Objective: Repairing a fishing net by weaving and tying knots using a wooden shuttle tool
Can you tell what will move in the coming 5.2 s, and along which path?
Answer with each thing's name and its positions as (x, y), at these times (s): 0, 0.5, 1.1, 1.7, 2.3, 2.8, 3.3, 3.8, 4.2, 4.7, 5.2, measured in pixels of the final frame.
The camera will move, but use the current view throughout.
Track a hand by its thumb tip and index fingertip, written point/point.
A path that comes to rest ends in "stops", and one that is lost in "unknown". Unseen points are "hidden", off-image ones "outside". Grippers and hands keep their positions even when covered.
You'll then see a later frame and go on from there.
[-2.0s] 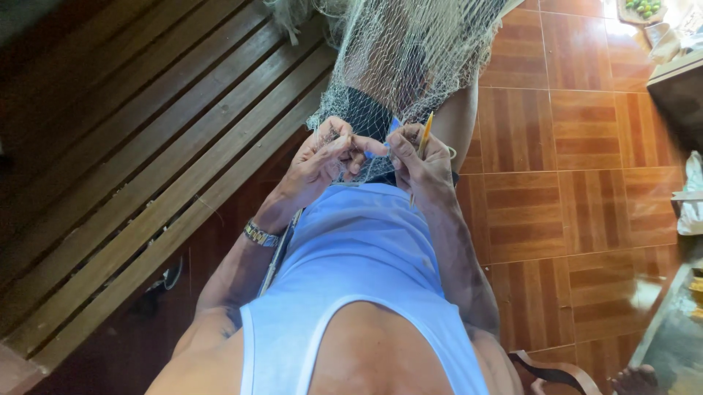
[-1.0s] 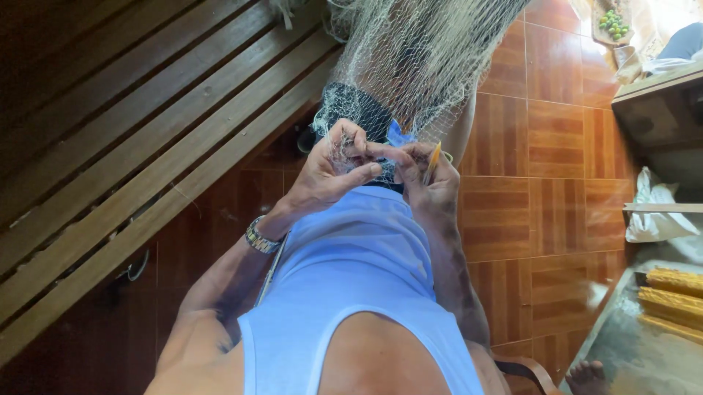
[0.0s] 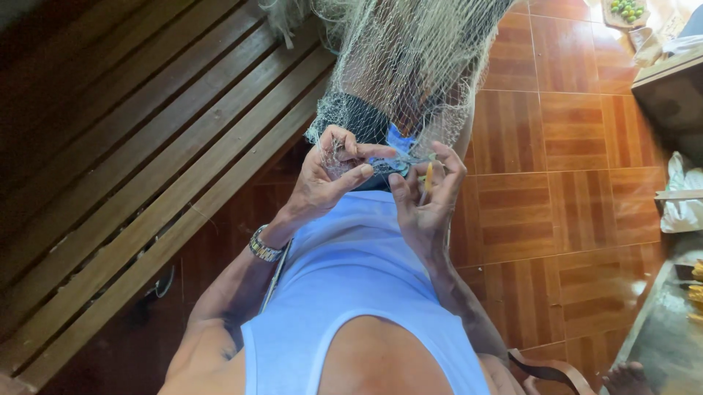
wooden netting shuttle: (427, 189) (429, 203) (400, 211) (386, 217) (392, 187) (387, 184) (390, 180) (390, 185) (389, 176) (475, 160) (508, 175)
left hand: (370, 168)/(352, 158) (365, 164)/(352, 157) (369, 166)/(356, 157) (371, 163)/(355, 158) (368, 154)/(361, 160) (365, 155)/(357, 161) (362, 158)/(357, 162) (375, 167)/(370, 170) (371, 170)/(364, 173) (361, 171)/(358, 174) (362, 169)/(351, 169)
right hand: (396, 174)/(439, 145) (400, 186)/(404, 169) (368, 192)/(363, 179) (357, 199)/(353, 173) (394, 185)/(377, 172) (389, 182)/(385, 172) (393, 179)/(392, 171) (377, 175)/(379, 161) (402, 169)/(405, 163) (523, 181)/(524, 164) (505, 180)/(510, 167)

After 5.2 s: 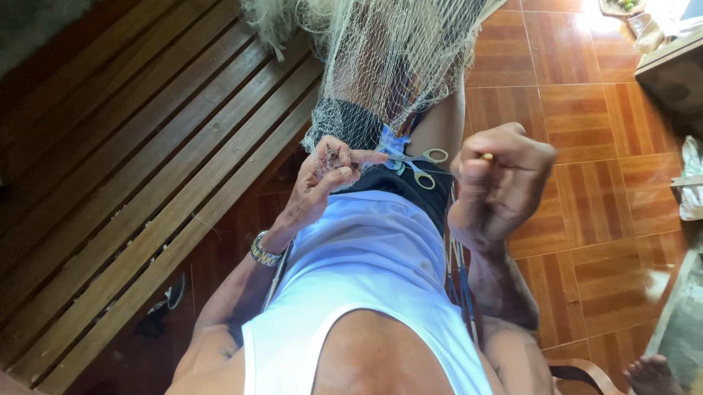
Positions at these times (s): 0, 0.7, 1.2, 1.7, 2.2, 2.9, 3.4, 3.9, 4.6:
wooden netting shuttle: (481, 159) (435, 180) (429, 187) (434, 185) (406, 199) (409, 183) (384, 184) (372, 183) (373, 175)
left hand: (350, 167)/(340, 168) (355, 168)/(344, 166) (364, 164)/(348, 164) (363, 163)/(347, 166) (362, 169)/(339, 163) (339, 152)/(334, 163) stops
right hand: (477, 163)/(485, 151) (406, 172)/(401, 177) (392, 178)/(389, 180) (393, 174)/(388, 178) (370, 188)/(360, 185) (400, 175)/(371, 172) (376, 179)/(371, 183) (374, 181)/(365, 174) (377, 176)/(368, 174)

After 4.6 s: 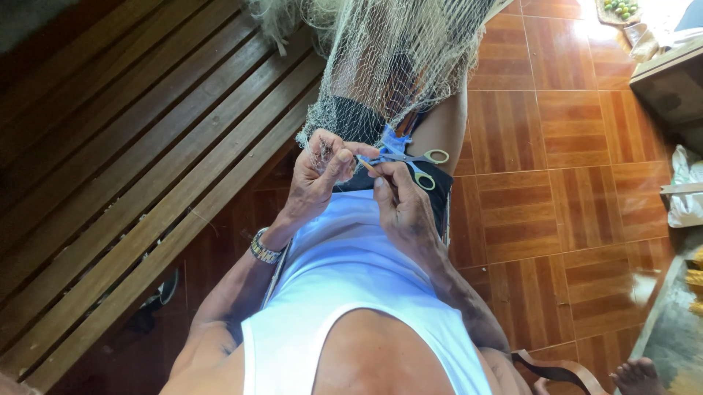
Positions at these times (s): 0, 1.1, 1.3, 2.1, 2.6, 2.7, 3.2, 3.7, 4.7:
wooden netting shuttle: (378, 176) (376, 178) (375, 176) (363, 165) (418, 138) (443, 131) (515, 127) (550, 127) (459, 181)
left hand: (346, 153)/(340, 163) (345, 154)/(341, 162) (347, 155)/(343, 164) (365, 155)/(361, 163) (354, 154)/(351, 165) (346, 158)/(349, 165) (342, 157)/(339, 161) (343, 156)/(340, 162) (329, 145)/(329, 149)
right hand: (382, 177)/(373, 174) (377, 181)/(369, 176) (376, 175)/(368, 170) (366, 163)/(363, 150) (441, 146)/(442, 138) (472, 142)/(478, 128) (555, 121)/(550, 116) (592, 115)/(595, 103) (465, 162)/(458, 159)

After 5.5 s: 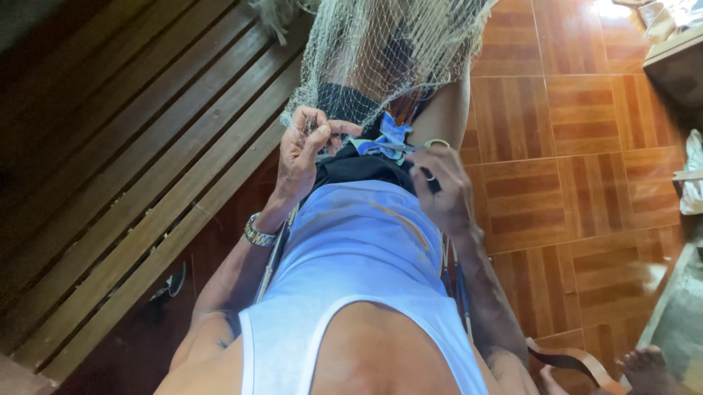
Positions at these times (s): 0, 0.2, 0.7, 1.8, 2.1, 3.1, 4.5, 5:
white fishing net: (373, 55) (373, 55) (362, 57) (358, 51) (362, 57) (356, 48) (362, 55) (359, 56)
scissors with pale green handles: (408, 148) (408, 148) (398, 152) (420, 159) (411, 153) (344, 139) (353, 156) (355, 154)
left hand: (325, 126)/(326, 129) (323, 127)/(322, 132) (312, 123)/(312, 129) (303, 123)/(303, 127) (309, 122)/(309, 128) (303, 128)/(304, 131) (331, 146)/(338, 145) (334, 149)/(340, 150)
right hand: (413, 167)/(408, 160) (434, 164)/(430, 148) (430, 170)/(426, 147) (442, 187)/(451, 157) (427, 170)/(451, 144) (387, 147)/(401, 123) (430, 153)/(435, 137) (438, 151)/(436, 136)

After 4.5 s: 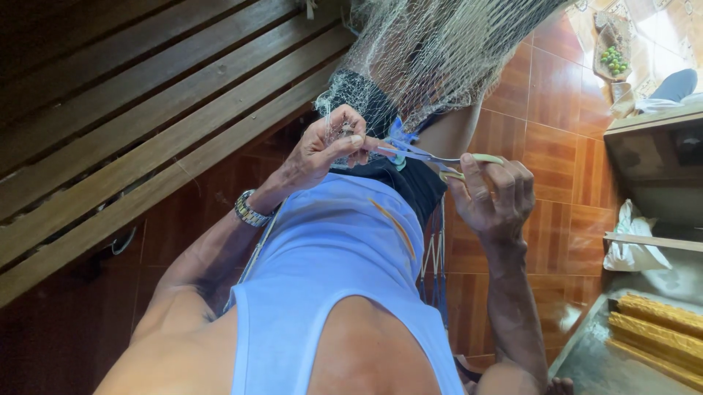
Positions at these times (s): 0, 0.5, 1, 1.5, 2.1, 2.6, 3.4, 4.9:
white fishing net: (420, 57) (419, 57) (415, 61) (413, 62) (416, 63) (414, 63) (410, 61) (374, 41)
wooden netting shuttle: (398, 225) (398, 225) (398, 225) (398, 225) (398, 225) (398, 225) (398, 225) (418, 208)
scissors with pale green handles: (428, 159) (435, 158) (424, 162) (416, 161) (414, 160) (415, 161) (420, 168) (412, 162)
left hand: (361, 138)/(366, 139) (367, 142)/(370, 144) (363, 144)/(370, 147) (361, 144)/(367, 147) (364, 147)/(369, 151) (365, 146)/(369, 150) (358, 140)/(358, 146) (261, 62)/(261, 66)
right hand: (452, 170)/(465, 157) (461, 170)/(468, 156) (453, 171)/(460, 156) (440, 169)/(446, 155) (445, 166)/(447, 154) (447, 168)/(445, 155) (445, 172)/(453, 159) (423, 210)/(419, 205)

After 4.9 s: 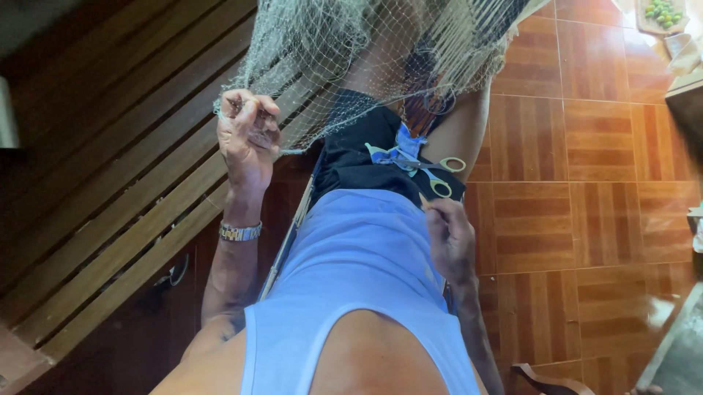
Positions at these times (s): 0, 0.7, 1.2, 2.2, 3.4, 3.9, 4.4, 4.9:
white fishing net: (349, 60) (355, 56) (362, 57) (378, 64) (371, 93) (387, 71) (384, 65) (384, 56)
wooden netting shuttle: (431, 211) (471, 298) (502, 366) (528, 365) (642, 253) (392, 184) (460, 179) (461, 188)
left hand: (249, 101)/(251, 104) (260, 105)/(261, 108) (272, 112)/(272, 113) (300, 123)/(299, 121) (310, 132)/(308, 135) (288, 132)/(299, 131) (272, 108)/(276, 105) (272, 106)/(274, 103)
right hand: (433, 212)/(428, 208) (640, 386)/(583, 352) (495, 205)/(477, 203) (499, 217)/(483, 225) (631, 286)/(563, 310) (378, 157)/(344, 157) (448, 151)/(432, 134) (445, 162)/(443, 148)

